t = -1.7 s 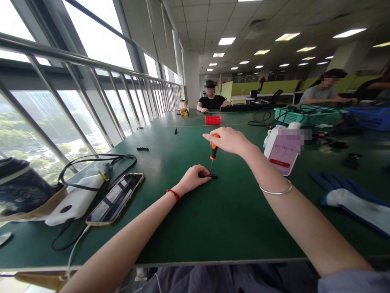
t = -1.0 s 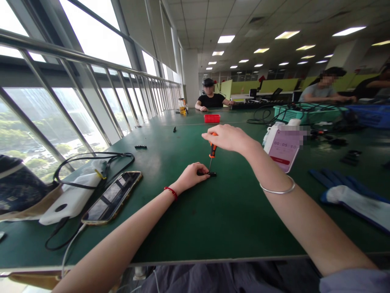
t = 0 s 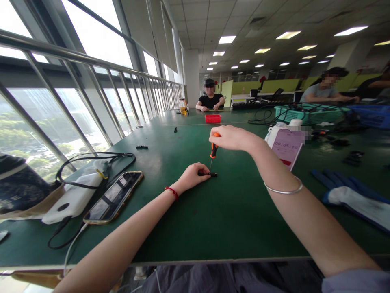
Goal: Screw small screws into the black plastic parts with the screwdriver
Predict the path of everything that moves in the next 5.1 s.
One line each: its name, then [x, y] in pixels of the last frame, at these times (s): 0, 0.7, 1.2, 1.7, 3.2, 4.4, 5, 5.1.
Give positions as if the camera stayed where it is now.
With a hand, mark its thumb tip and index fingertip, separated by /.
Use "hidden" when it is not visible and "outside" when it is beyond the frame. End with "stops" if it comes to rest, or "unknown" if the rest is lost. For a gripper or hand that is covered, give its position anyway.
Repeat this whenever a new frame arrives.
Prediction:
small black plastic part: [213, 174] [213, 174] [213, 174] [213, 174] [211, 164] stops
left hand: [210, 177]/[209, 176] [218, 221]/[216, 215] unknown
right hand: [209, 140]/[214, 145] [212, 146]/[212, 145] [210, 145]/[213, 145] [208, 141]/[213, 144] [207, 130]/[210, 132] stops

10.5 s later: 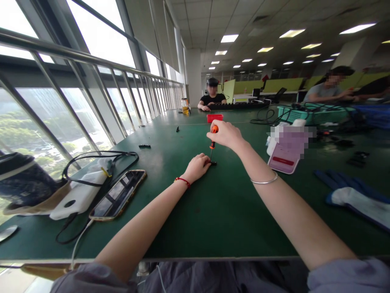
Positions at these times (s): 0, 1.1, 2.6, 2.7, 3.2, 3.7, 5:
right hand: [208, 135]/[212, 134] [207, 133]/[210, 136] [214, 131]/[217, 136] stops

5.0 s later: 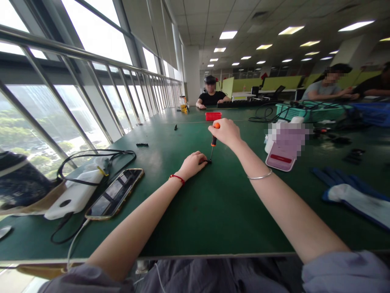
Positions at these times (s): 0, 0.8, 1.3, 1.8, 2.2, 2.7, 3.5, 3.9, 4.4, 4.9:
orange and black screwdriver: [214, 141] [214, 141] [214, 141] [215, 141] [215, 141] [216, 140] [217, 139] [218, 151] [216, 150] [212, 154]
left hand: [206, 163]/[207, 163] [206, 163]/[206, 163] [206, 163]/[207, 162] [206, 163]/[207, 162] [206, 163]/[207, 161] [209, 162]/[205, 145] [207, 161]/[208, 162] stops
right hand: [211, 128]/[214, 133] [210, 129]/[214, 133] [210, 128]/[213, 132] [210, 126]/[214, 133] [210, 128]/[214, 133] [212, 129]/[214, 130] [216, 126]/[217, 131] [220, 153]/[220, 150] [215, 155]/[214, 153] [209, 161]/[209, 158]

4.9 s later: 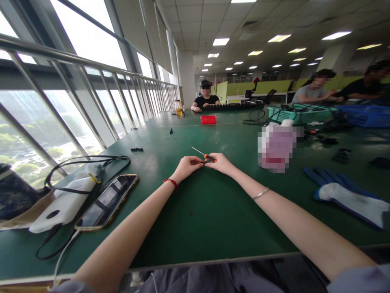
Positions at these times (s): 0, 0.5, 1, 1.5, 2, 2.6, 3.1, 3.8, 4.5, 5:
orange and black screwdriver: [208, 158] [207, 160] [208, 160] [207, 160] [207, 159] [210, 154] [219, 148] [218, 151] [214, 152] [214, 151]
small black plastic part: [203, 163] [204, 166] [204, 165] [202, 165] [203, 163] [204, 165] [202, 165] [173, 150] [199, 164] [201, 165]
left hand: [204, 165]/[203, 164] [204, 167]/[202, 168] [202, 166]/[204, 167] [200, 165]/[203, 166] [201, 162]/[202, 162] [204, 162]/[202, 162] [205, 167]/[201, 166] [174, 153]/[173, 152] [202, 166]/[201, 161] [202, 167]/[201, 167]
right hand: [205, 165]/[205, 161] [205, 169]/[205, 166] [205, 168]/[206, 165] [204, 168]/[206, 166] [205, 167]/[207, 164] [204, 159]/[207, 160] [212, 153]/[213, 153] [212, 155]/[214, 156] [209, 158]/[210, 158] [209, 154]/[209, 155]

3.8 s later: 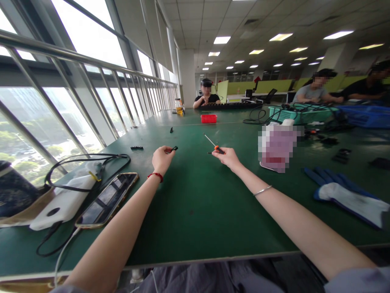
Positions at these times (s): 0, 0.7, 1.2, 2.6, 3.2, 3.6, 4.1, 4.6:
small black plastic part: [174, 149] [199, 163] [201, 164] [138, 161] stops
left hand: [175, 151]/[173, 151] [202, 165]/[201, 160] [202, 166]/[201, 166] [139, 160]/[134, 161] stops
right hand: [212, 154]/[214, 155] [209, 157]/[210, 157] [209, 153]/[210, 154] [221, 161]/[221, 157] [220, 161]/[221, 158] [221, 161]/[221, 157] [220, 161]/[221, 157] [221, 158]/[221, 153]

